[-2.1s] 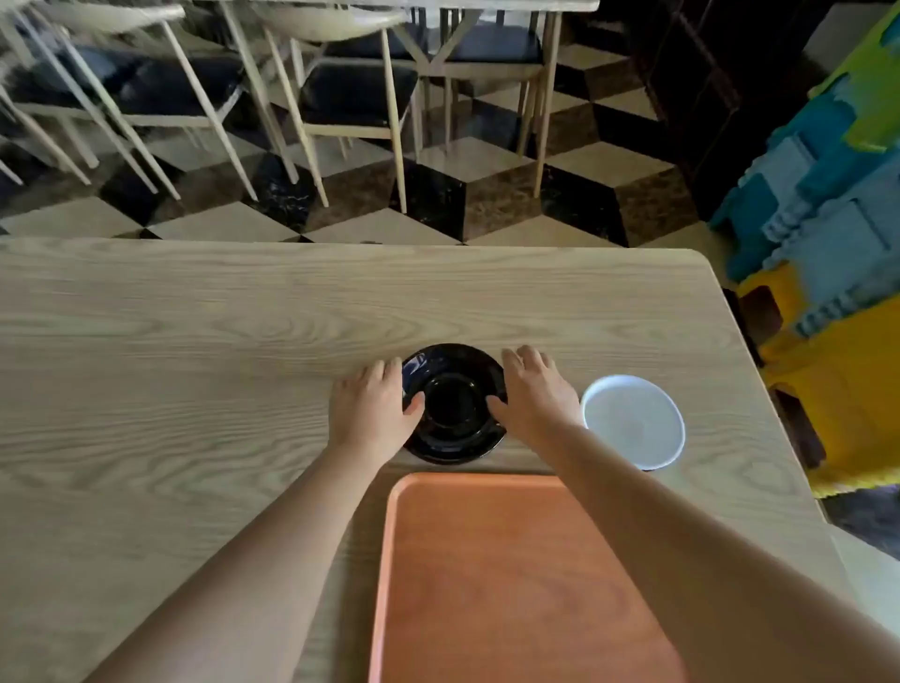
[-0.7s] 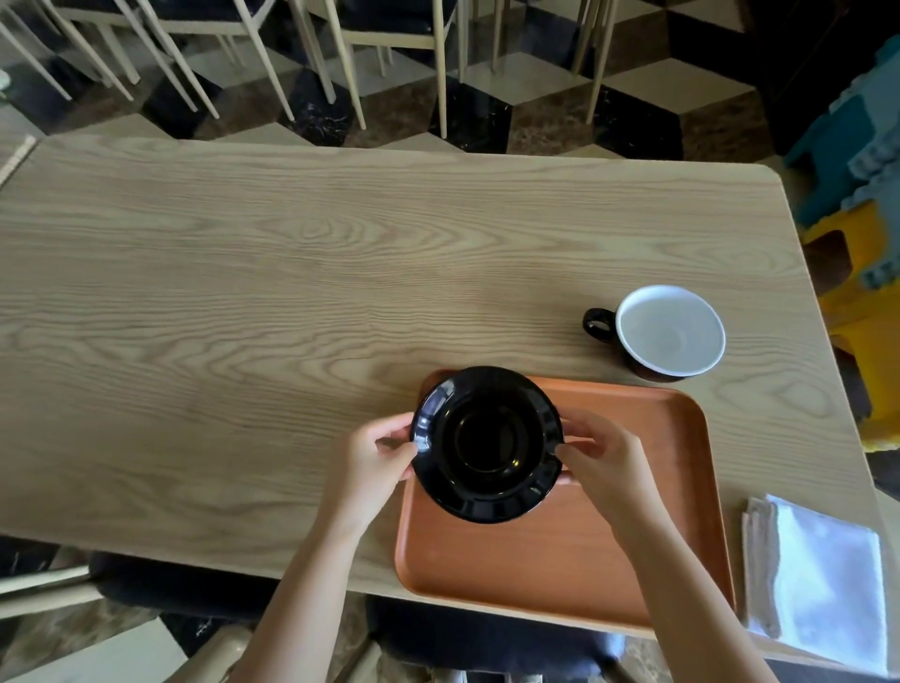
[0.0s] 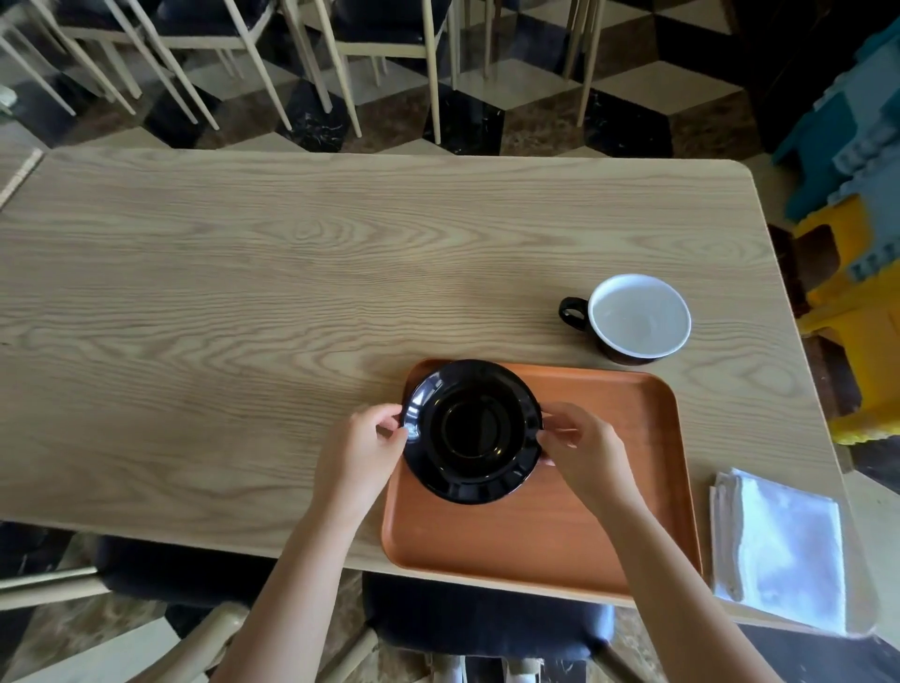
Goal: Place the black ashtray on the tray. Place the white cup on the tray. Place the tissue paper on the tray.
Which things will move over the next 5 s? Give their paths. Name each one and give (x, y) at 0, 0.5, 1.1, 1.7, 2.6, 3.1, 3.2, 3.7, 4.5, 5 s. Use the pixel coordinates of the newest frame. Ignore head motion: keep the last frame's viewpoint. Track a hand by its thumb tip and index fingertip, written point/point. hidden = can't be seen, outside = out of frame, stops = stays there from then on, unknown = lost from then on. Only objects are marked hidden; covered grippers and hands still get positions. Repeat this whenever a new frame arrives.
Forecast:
white cup with black handle: (638, 318) (638, 318) (634, 320) (649, 366) (633, 395) stops
folded white tissue paper: (780, 548) (780, 548) (780, 548) (780, 548) (780, 548) (780, 548) (780, 548) (772, 544) (853, 565) (673, 529)
left hand: (402, 426)/(402, 401) (561, 384)/(557, 309) (604, 359)/(604, 279) (603, 405)/(612, 322) (600, 435)/(591, 361) (673, 437)/(651, 391) (735, 499)/(715, 451) (711, 619)/(709, 541) (780, 564)/(765, 552) (623, 566)/(605, 476)
right hand: (543, 436)/(534, 406) (666, 382)/(723, 301) (648, 365)/(672, 285) (673, 427)/(677, 327) (666, 447)/(664, 360) (719, 447)/(717, 400) (756, 493)/(762, 450) (799, 623)/(809, 572) (898, 590)/outside (706, 571)/(702, 498)

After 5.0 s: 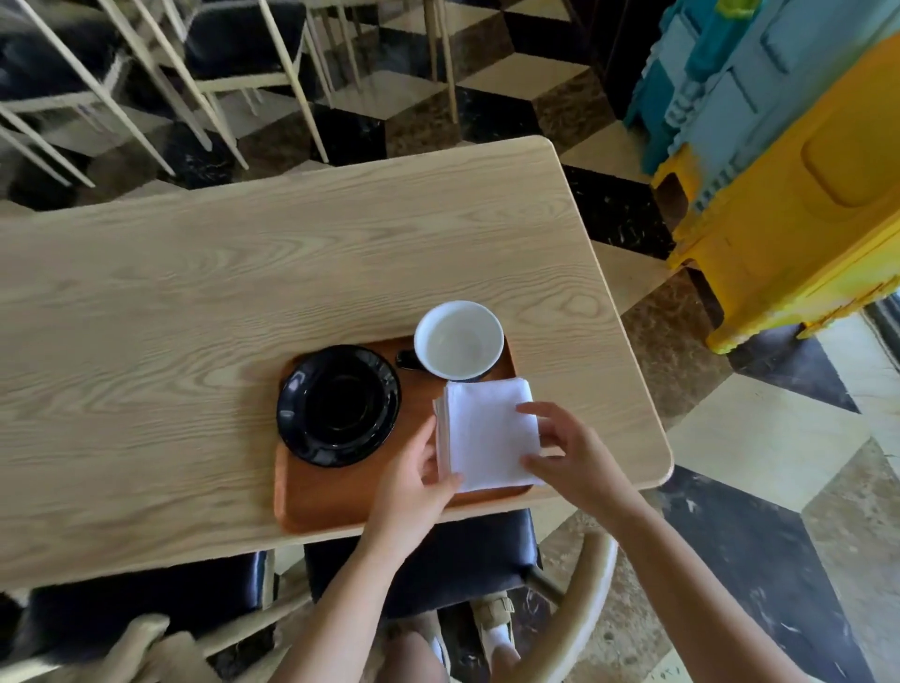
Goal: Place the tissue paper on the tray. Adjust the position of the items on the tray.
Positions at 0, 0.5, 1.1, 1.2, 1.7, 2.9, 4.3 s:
folded white tissue paper: (488, 434) (466, 451) stops
left hand: (462, 476)/(442, 410) (442, 497)/(435, 442) (448, 492)/(442, 438) (444, 493)/(439, 442) (324, 491)/(322, 452) (367, 408)/(349, 374) (429, 418)/(419, 377)
right hand: (524, 461)/(514, 406) (503, 482)/(491, 436) (507, 479)/(498, 457) (500, 485)/(493, 458) (369, 476)/(380, 449) (455, 399)/(466, 366) (498, 399)/(508, 363)

